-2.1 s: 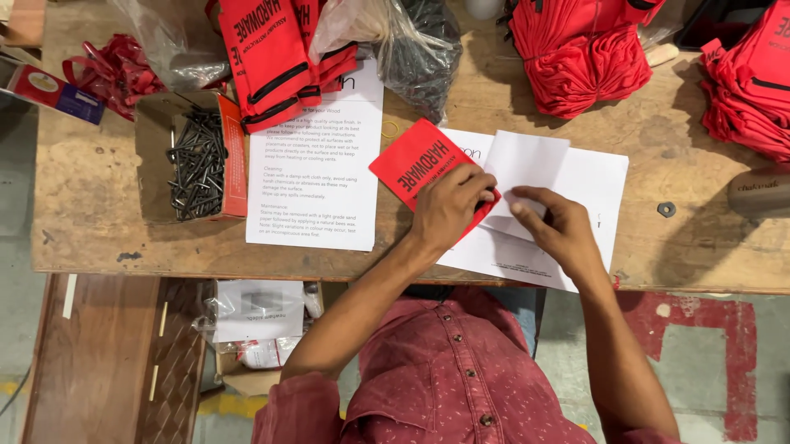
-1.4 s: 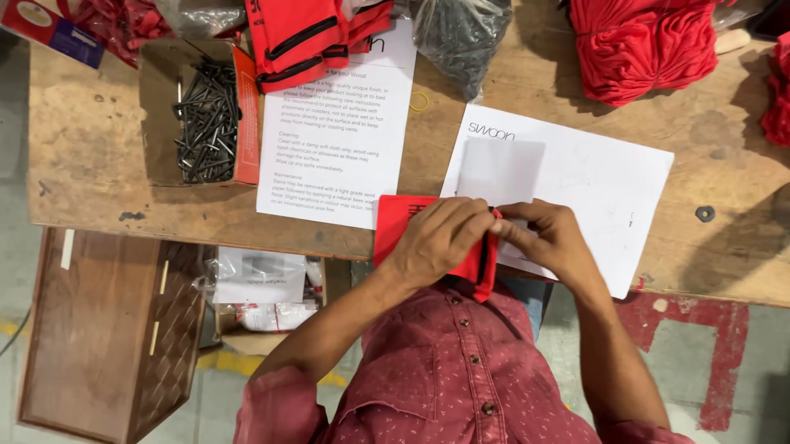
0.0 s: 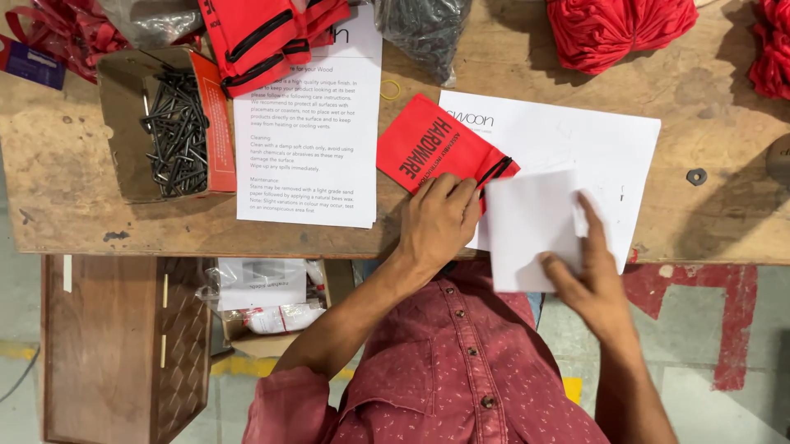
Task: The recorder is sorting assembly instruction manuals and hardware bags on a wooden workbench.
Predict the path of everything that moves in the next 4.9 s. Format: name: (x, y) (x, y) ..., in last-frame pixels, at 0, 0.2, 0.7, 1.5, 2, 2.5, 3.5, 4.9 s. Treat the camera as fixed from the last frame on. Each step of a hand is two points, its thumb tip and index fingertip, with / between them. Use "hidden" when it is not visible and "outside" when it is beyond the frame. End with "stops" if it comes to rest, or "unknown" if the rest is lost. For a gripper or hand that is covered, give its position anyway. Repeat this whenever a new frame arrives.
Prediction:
red hardware pouch: (438, 150) (439, 144) (443, 141) (455, 147) (462, 176) (500, 179) (252, 54) (252, 54)
folded white instruction sheets: (535, 231) (519, 231) (505, 238) (510, 242) (522, 230) hidden hidden hidden
Swoon assembly instruction sheet: (555, 154) (555, 154) (555, 154) (555, 154) (555, 154) (555, 154) (555, 154) (523, 194)
wood care instruction sheet: (309, 130) (309, 130) (309, 130) (309, 130) (309, 130) (309, 130) (300, 154) (308, 152)
left hand: (476, 195)/(472, 188) (475, 196)/(474, 186) (488, 192)/(487, 179) (498, 195)/(501, 180) (522, 223)/(525, 205) (467, 234)/(399, 189) (365, 243)/(360, 212) (344, 212)/(339, 206)
right hand: (550, 252)/(592, 188) (534, 247)/(554, 191) (518, 240)/(533, 193) (521, 250)/(516, 244) (523, 227)/(526, 217) (523, 214)/(526, 195) (466, 267)/(473, 226) (513, 251)/(505, 236)

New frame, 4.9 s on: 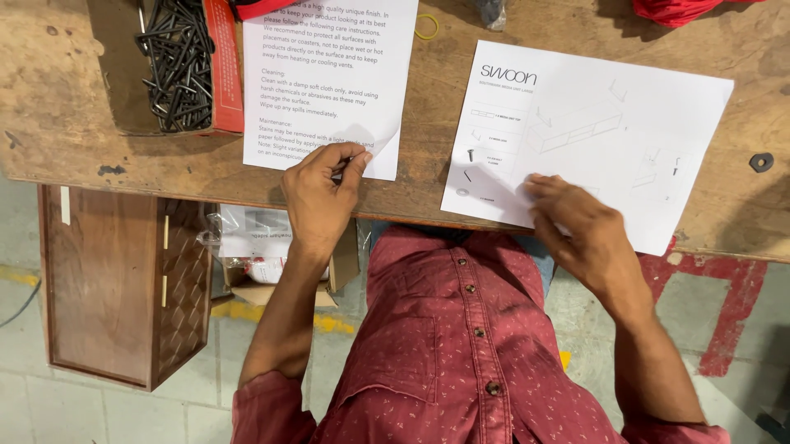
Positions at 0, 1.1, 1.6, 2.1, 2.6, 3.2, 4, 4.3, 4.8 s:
Swoon assembly instruction sheet: (586, 146) (559, 191) (596, 214) (613, 134) (595, 166) (563, 132) (565, 139) stops
wood care instruction sheet: (327, 80) (418, 167) hidden hidden hidden hidden hidden hidden hidden
left hand: (362, 154)/(357, 147) (404, 235)/(425, 237) (417, 213)/(424, 197) (437, 144)/(409, 120) (430, 126)/(412, 98) (404, 119)/(408, 97) (396, 121)/(403, 105) (397, 123)/(403, 108) (404, 126)/(407, 110)
right hand: (541, 215)/(535, 198) (509, 267)/(505, 253) (655, 191)/(719, 147) (652, 161)/(679, 140) (669, 150)/(702, 129) (651, 169)/(711, 122) (633, 195)/(696, 122) (644, 188)/(675, 142) (653, 174)/(688, 129)

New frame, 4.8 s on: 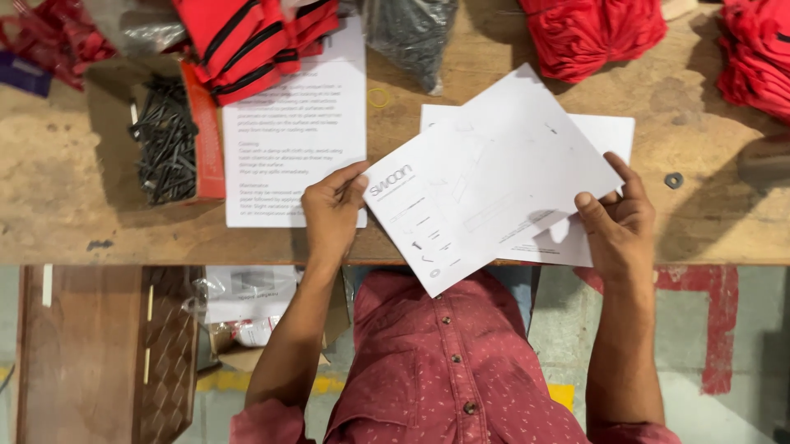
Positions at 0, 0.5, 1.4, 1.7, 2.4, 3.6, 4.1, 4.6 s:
Swoon assembly instruction sheet: (488, 179) (436, 192) (431, 206) (432, 197) (482, 137) (439, 157) (434, 159) (433, 151)
left hand: (365, 179)/(367, 165) (373, 168)/(367, 146) (367, 171)/(368, 155) (365, 172)/(367, 153) (414, 140)/(389, 90) (455, 249)/(442, 222) (460, 244)/(456, 215) (473, 208)/(491, 169)
right hand: (582, 196)/(604, 155) (480, 257)/(445, 237) (408, 178)/(407, 129) (452, 191)/(456, 151) (488, 179)/(484, 167) (479, 206)/(451, 182) (481, 210)/(450, 184) (537, 206)/(508, 165)

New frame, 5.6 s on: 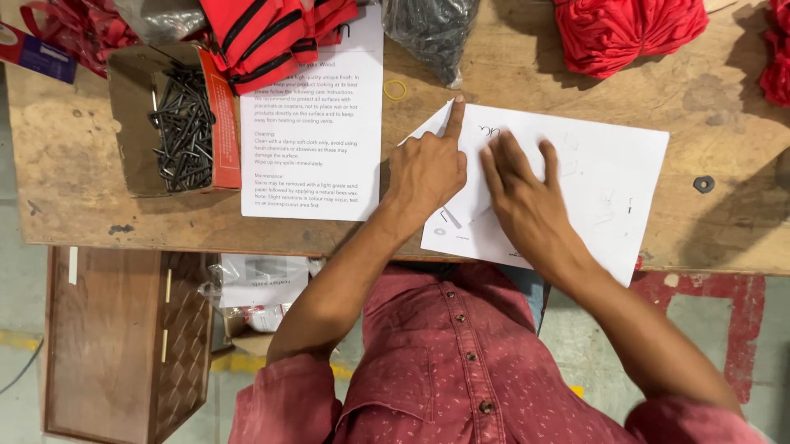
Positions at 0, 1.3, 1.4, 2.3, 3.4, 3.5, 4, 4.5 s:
Swoon assembly instruction sheet: (451, 160) (530, 212) (524, 214) (425, 239) (491, 182) stops
red hardware pouch: hidden outside outside (470, 136) (469, 111) (478, 115) (467, 117) (444, 129)
left hand: (458, 155)/(454, 94) (452, 182)/(450, 175) (452, 183)/(448, 176) (367, 226)/(366, 217) (521, 170)/(525, 147) (516, 173)/(525, 150) (498, 159)/(519, 141) (491, 177)/(495, 166)
right hand: (504, 186)/(488, 142) outside outside (469, 216)/(462, 204) (564, 172)/(555, 164) (543, 160)/(535, 154) (516, 160)/(511, 153) (507, 181)/(505, 174)

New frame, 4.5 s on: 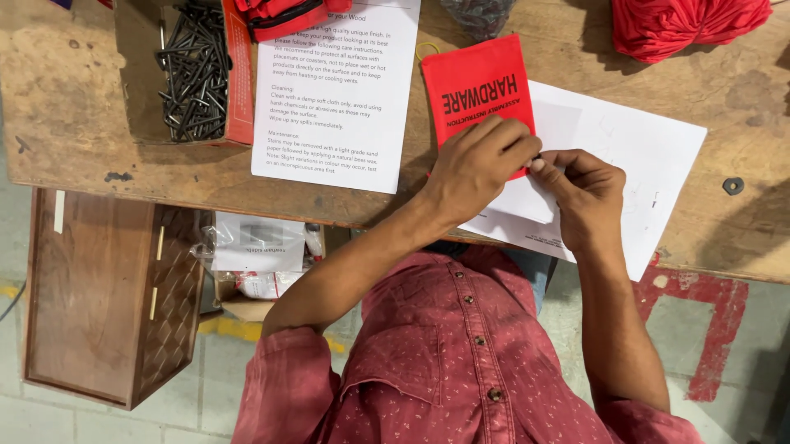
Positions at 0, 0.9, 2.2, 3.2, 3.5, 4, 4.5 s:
Swoon assembly instruction sheet: (543, 154) (593, 200) (524, 222) (545, 205) (557, 205) hidden hidden
red hardware pouch: (479, 101) (482, 101) (499, 101) (534, 109) (538, 121) (534, 131) (491, 125)
left hand: (524, 158)/(531, 146) (493, 168)/(483, 164) (529, 157)/(552, 150) (511, 188)/(530, 170) (524, 202)/(542, 182) (533, 203)/(547, 184) (478, 178)/(416, 114)
right hand: (537, 164)/(537, 157) (619, 212)/(647, 187) (542, 216)/(550, 181) (580, 196)/(581, 189) (554, 209)/(553, 205) (535, 205)/(543, 193) (523, 196)/(528, 185)

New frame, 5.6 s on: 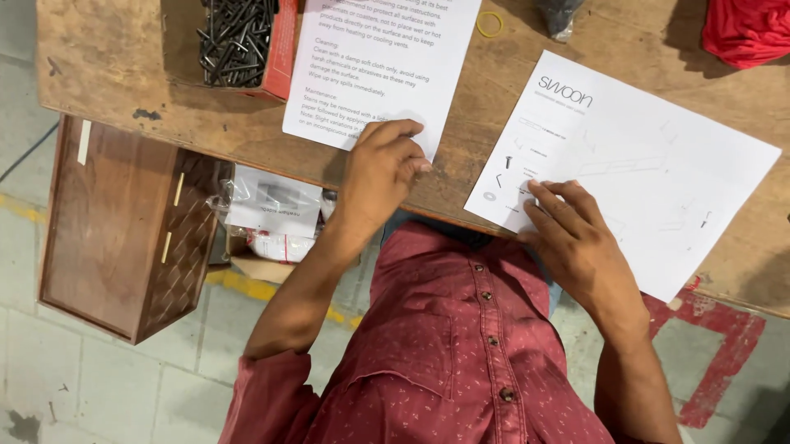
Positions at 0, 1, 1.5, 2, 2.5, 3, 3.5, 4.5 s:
Swoon assembly instruction sheet: (623, 173) (651, 157) (644, 160) (635, 141) (527, 152) (586, 205) (597, 213) (581, 159)
wood care instruction sheet: (380, 68) (382, 73) (386, 64) (459, 179) (486, 267) hidden hidden hidden
left hand: (423, 162)/(420, 156) (405, 149)/(389, 134) (390, 145)/(391, 127) (486, 273)/(498, 268) (443, 234)/(452, 233) (433, 223)/(434, 206) (457, 190)/(447, 150) (457, 133)/(456, 106)
right hand: (529, 234)/(530, 205) (613, 186)/(648, 174) (610, 187)/(611, 175) (599, 222)/(605, 221) (527, 248)/(524, 242) (670, 193)/(714, 152) (659, 187)/(687, 169) (624, 220)/(627, 204)

